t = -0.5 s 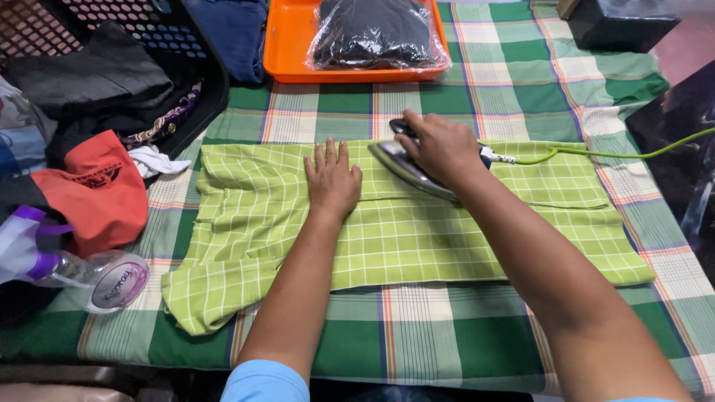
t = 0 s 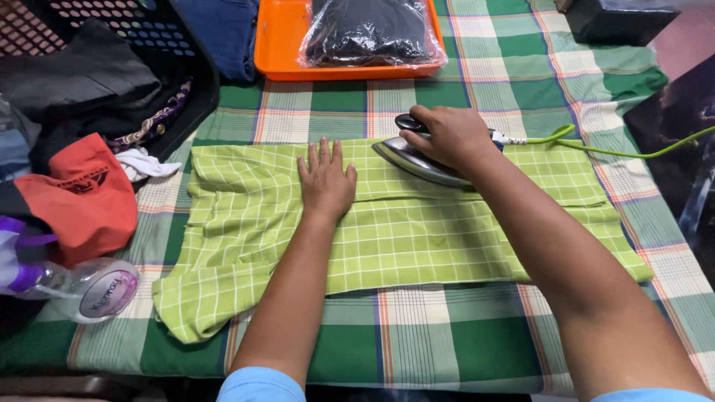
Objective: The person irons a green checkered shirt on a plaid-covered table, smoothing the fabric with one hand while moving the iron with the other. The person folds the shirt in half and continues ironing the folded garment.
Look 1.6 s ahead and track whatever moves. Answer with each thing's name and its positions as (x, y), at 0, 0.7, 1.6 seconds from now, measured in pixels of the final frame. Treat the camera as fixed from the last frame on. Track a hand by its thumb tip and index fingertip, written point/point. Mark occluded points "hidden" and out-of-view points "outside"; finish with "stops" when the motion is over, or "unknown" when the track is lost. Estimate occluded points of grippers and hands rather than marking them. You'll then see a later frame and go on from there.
clothes iron with green cord: (436, 156) (459, 167) (448, 147)
left hand: (353, 168)/(337, 145) (351, 166)/(335, 144) (383, 165)/(370, 141)
right hand: (406, 137)/(416, 119) (424, 160)/(448, 146) (411, 140)/(440, 120)

